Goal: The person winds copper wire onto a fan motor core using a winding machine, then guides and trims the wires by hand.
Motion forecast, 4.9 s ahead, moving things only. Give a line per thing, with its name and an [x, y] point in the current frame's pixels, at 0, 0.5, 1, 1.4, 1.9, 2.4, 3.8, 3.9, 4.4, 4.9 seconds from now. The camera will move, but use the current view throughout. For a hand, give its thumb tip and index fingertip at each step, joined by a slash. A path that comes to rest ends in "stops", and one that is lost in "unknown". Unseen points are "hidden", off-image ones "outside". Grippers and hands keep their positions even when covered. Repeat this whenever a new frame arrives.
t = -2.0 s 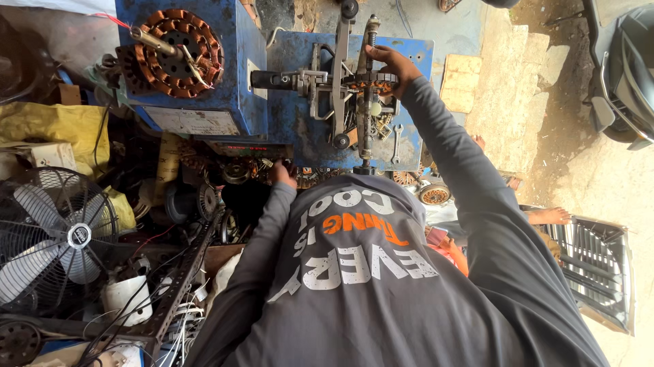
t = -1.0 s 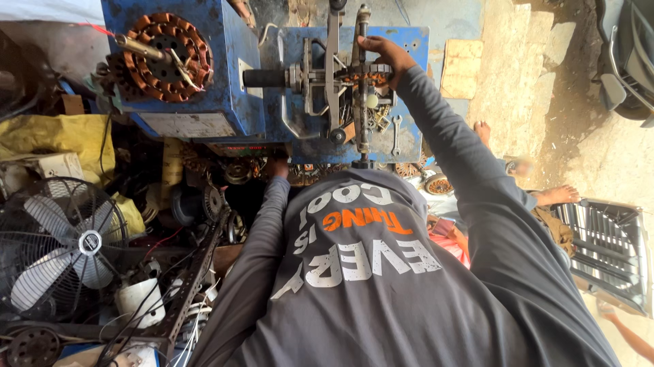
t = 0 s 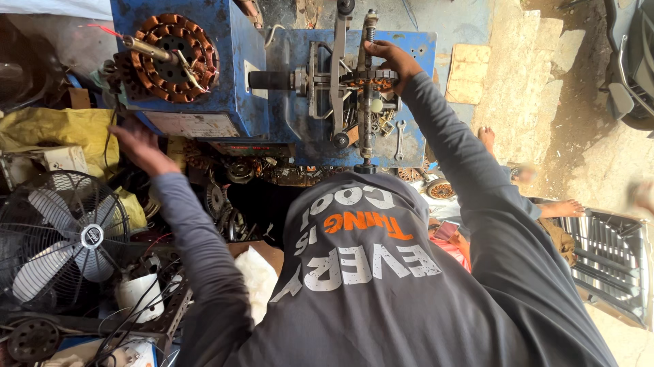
left hand: [114, 132]/[119, 124] [121, 93]/[130, 78] [123, 90]/[131, 78] [126, 91]/[131, 78] [119, 90]/[124, 73] [121, 90]/[126, 74] [122, 90]/[122, 72] [120, 90]/[124, 72] stops

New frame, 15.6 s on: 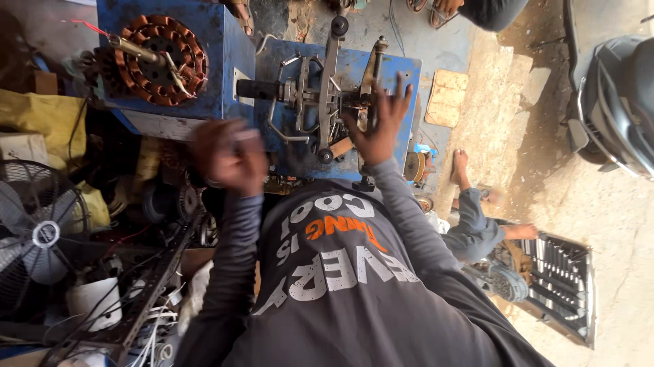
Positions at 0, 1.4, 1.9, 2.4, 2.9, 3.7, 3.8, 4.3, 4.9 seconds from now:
left hand: [245, 135]/[243, 129] [382, 90]/[378, 82] [374, 81]/[367, 70] [376, 118]/[372, 109] [352, 136]/[352, 130] [362, 65]/[356, 69] [360, 60]/[354, 65] [364, 60]/[355, 61] [361, 52]/[354, 55]
right hand: [355, 116]/[378, 90] [372, 113]/[387, 87] [392, 116]/[380, 97] [387, 95]/[380, 98] [368, 130]/[371, 118] [401, 102]/[394, 101] [398, 102]/[399, 99] [401, 104]/[397, 103] [392, 89]/[393, 85]

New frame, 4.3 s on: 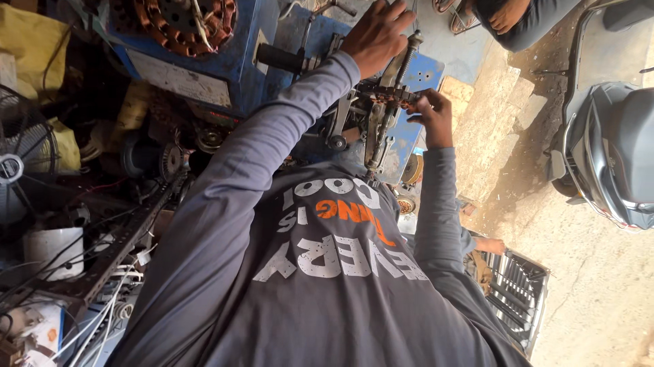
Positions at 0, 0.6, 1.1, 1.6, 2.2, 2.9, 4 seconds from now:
fan motor core on a shaft, partly wound with copper: [393, 97] [389, 93] [381, 93] stops
left hand: [396, 48]/[386, 48] [395, 39]/[387, 40] [396, 35]/[394, 31] [399, 42]/[402, 34] [179, 44]/[174, 34] [58, 16]/outside [251, 133]/[259, 135]
right hand: [422, 102]/[416, 100] [413, 84]/[414, 80] [401, 87]/[389, 86] [396, 86]/[384, 86] [425, 47]/[410, 51] [406, 52]/[393, 57] [403, 53]/[391, 57]

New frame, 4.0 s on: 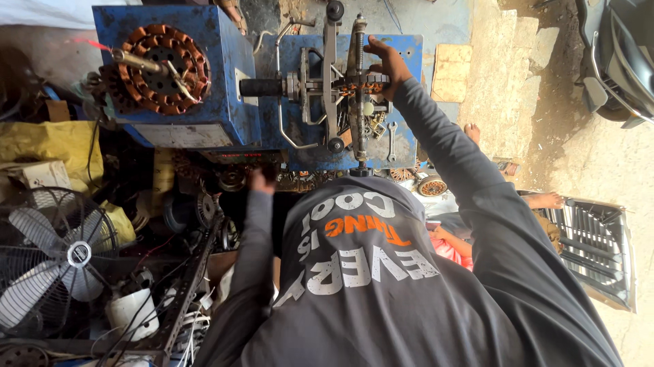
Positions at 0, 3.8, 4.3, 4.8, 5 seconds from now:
fan motor core on a shaft, partly wound with copper: [364, 84] hidden hidden [385, 83] [383, 88]

